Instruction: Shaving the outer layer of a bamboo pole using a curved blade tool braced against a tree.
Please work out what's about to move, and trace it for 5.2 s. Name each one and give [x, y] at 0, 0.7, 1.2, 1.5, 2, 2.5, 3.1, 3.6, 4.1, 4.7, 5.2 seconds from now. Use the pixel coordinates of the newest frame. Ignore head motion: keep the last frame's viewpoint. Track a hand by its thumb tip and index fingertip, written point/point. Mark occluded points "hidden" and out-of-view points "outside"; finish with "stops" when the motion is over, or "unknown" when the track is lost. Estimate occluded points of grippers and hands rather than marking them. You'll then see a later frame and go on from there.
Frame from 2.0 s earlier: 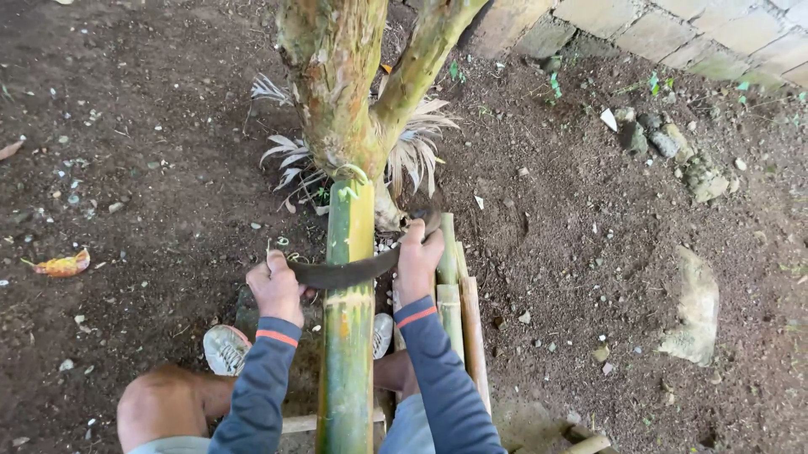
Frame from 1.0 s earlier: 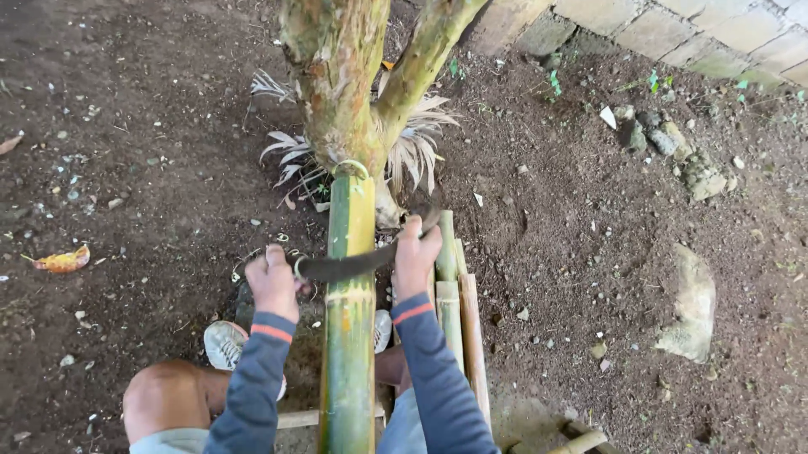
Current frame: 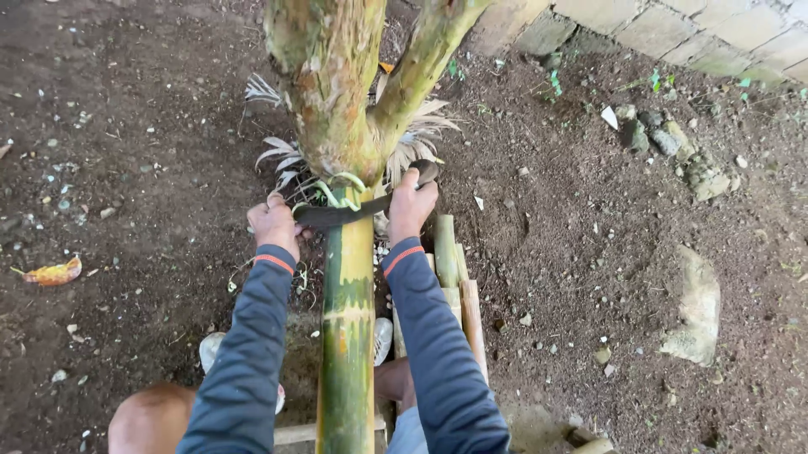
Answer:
curved blade knife: [351, 214] [348, 199] [342, 270] [339, 277] [341, 280] [339, 293] [351, 243] [355, 193] [350, 288] [348, 300] [354, 206]
large green bamboo pole: [347, 325] [347, 325] [347, 325] [339, 342] [340, 348] [346, 336] stops
left hand: [273, 192]/[278, 204] [264, 166]/[284, 176] [260, 248]/[271, 263] [334, 336]/[325, 294] [353, 330]/[337, 299] [269, 275]/[286, 294] [282, 208]/[299, 230] [276, 172]/[292, 189] [267, 262]/[290, 285] [262, 274]/[286, 299] [276, 179]/[282, 192]
right hand: [414, 168]/[414, 177] [420, 144]/[413, 149] [407, 212]/[401, 225] [404, 225]/[396, 238] [408, 234]/[400, 245] [414, 241]/[409, 250] [419, 201]/[415, 212] [416, 164]/[415, 176] [418, 236]/[410, 249] [417, 243]/[411, 248] [419, 164]/[416, 175]

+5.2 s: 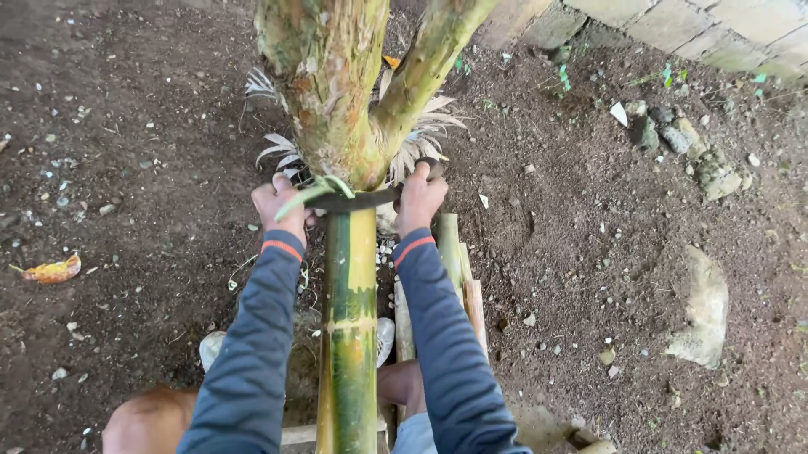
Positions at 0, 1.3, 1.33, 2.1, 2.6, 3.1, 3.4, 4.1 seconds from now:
curved blade knife: [357, 202] [356, 212] [355, 219] [354, 236] [355, 190] [346, 299] [348, 283] [357, 197]
left hand: [278, 173]/[284, 186] [280, 179]/[288, 197] [279, 190]/[288, 208] [275, 207]/[291, 224] [277, 169]/[280, 181] [267, 272]/[278, 295] [268, 262]/[272, 274] [285, 178]/[285, 189]
right hand: [425, 162]/[421, 172] [423, 174]/[415, 185] [423, 183]/[415, 192] [426, 189]/[424, 196] [420, 156]/[417, 166] [418, 249]/[414, 254] [416, 228]/[415, 235] [421, 153]/[422, 165]

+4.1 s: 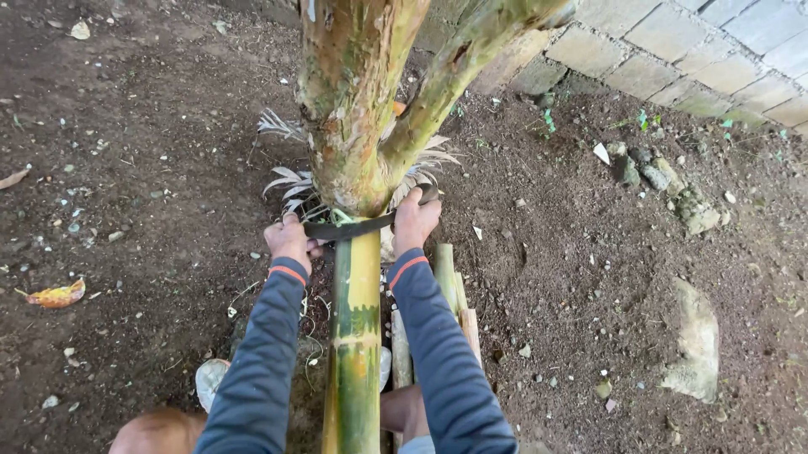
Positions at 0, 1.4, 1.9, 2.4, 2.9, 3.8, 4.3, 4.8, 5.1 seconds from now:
curved blade knife: [359, 228] [353, 253] [349, 231] [349, 295] [341, 315] [344, 323] [346, 298] [349, 263] [351, 229]
large green bamboo pole: [356, 340] [356, 340] [356, 340] [338, 364] [340, 369] [344, 356] stops
left hand: [291, 211]/[290, 221] [282, 240]/[289, 255] [281, 216]/[293, 232] [329, 377]/[344, 372] [354, 372]/[346, 353] [267, 288]/[289, 311] [272, 264]/[295, 285] [278, 226]/[296, 247] [282, 189]/[293, 209]
right hand: [418, 187]/[418, 198] [412, 204]/[413, 213] [412, 190]/[407, 200] [420, 264]/[412, 267] [417, 287]/[408, 291] [415, 272]/[407, 275] [416, 254]/[410, 264] [416, 224]/[410, 235] [414, 199]/[411, 208]

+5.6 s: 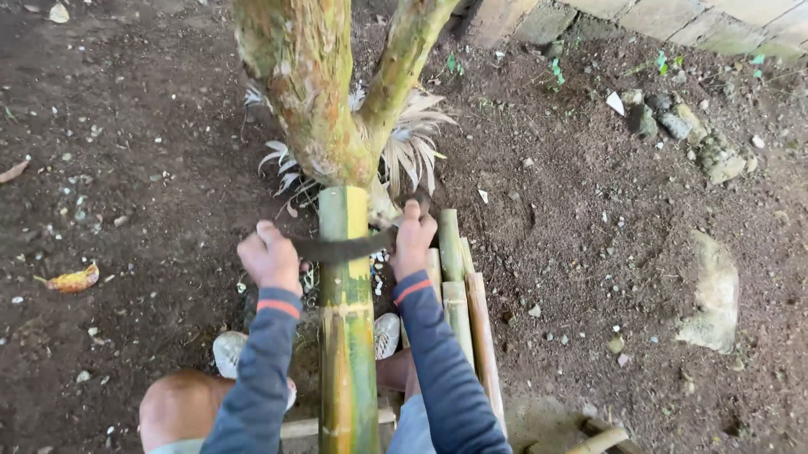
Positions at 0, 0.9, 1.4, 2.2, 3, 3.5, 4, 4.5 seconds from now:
curved blade knife: [345, 250] [349, 224] [345, 201] [344, 260] [346, 190] [346, 254] [346, 287] [346, 266]
left hand: [263, 219]/[286, 239] [267, 191]/[289, 215] [270, 164]/[283, 180] [263, 234]/[282, 255] [268, 160]/[284, 180] [267, 232]/[281, 247] [262, 266]/[279, 288] [265, 241]/[281, 260]
right hand: [414, 200]/[405, 212] [420, 173]/[413, 183] [412, 161]/[407, 171] [417, 206]/[412, 214] [413, 144]/[408, 158] [414, 202]/[410, 214] [416, 230]/[410, 236] [413, 208]/[406, 221]

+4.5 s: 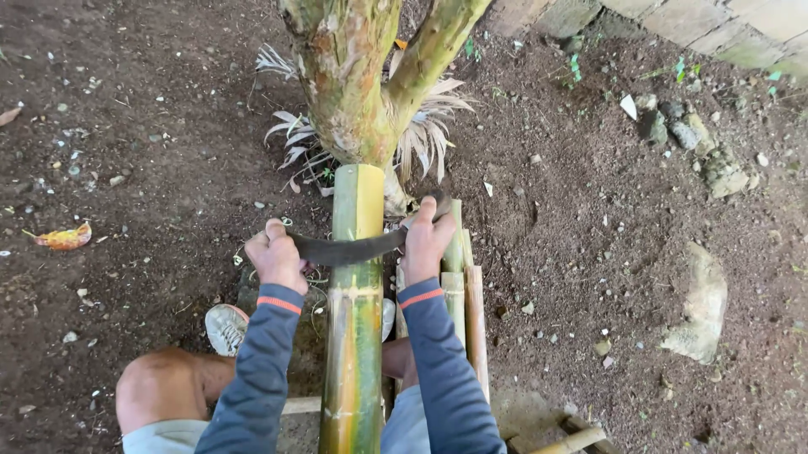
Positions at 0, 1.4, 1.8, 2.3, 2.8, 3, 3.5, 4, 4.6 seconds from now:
curved blade knife: [355, 251] [363, 175] [409, 253] [374, 251] [356, 250] [349, 255] [352, 255] [360, 180] [352, 225]
large green bamboo pole: [355, 310] [355, 310] [345, 323] [345, 318] [343, 306] [348, 297] stops
left hand: [273, 218]/[288, 238] [287, 177]/[313, 197] [330, 406]/[358, 392] [335, 384]/[348, 368] [334, 365]/[321, 331] [290, 257]/[300, 273] [278, 219]/[298, 246] [289, 132]/[304, 162] [274, 195]/[284, 211]
right hand: [430, 197]/[420, 209] [437, 154]/[430, 157] [448, 263]/[441, 265] [433, 249]/[425, 250] [431, 228]/[422, 230] [428, 216]/[423, 225] [428, 211]/[421, 218] [435, 145]/[428, 158] [423, 185]/[419, 195]

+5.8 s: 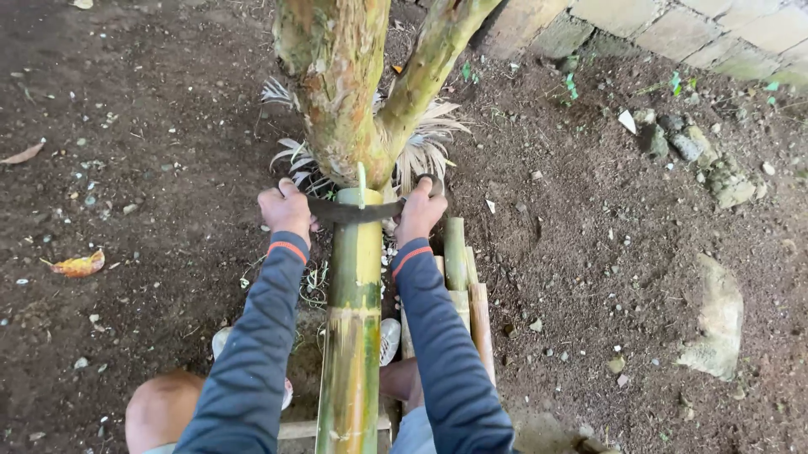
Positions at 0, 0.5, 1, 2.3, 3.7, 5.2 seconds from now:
curved blade knife: [357, 213] [351, 190] [354, 230] [357, 200] [426, 316] [354, 286]
large green bamboo pole: [352, 322] [352, 322] [352, 322] [352, 322] [348, 339] [350, 347]
left hand: [285, 178]/[295, 198] [284, 154]/[293, 174] [281, 201]/[287, 216] [287, 171]/[292, 185] [345, 417]/[353, 385] [283, 254]/[299, 274]
right hand: [427, 178]/[418, 186] [425, 155]/[417, 167] [422, 189]/[414, 196] [426, 164]/[419, 175] [481, 320]/[476, 318] [429, 240]/[417, 252]

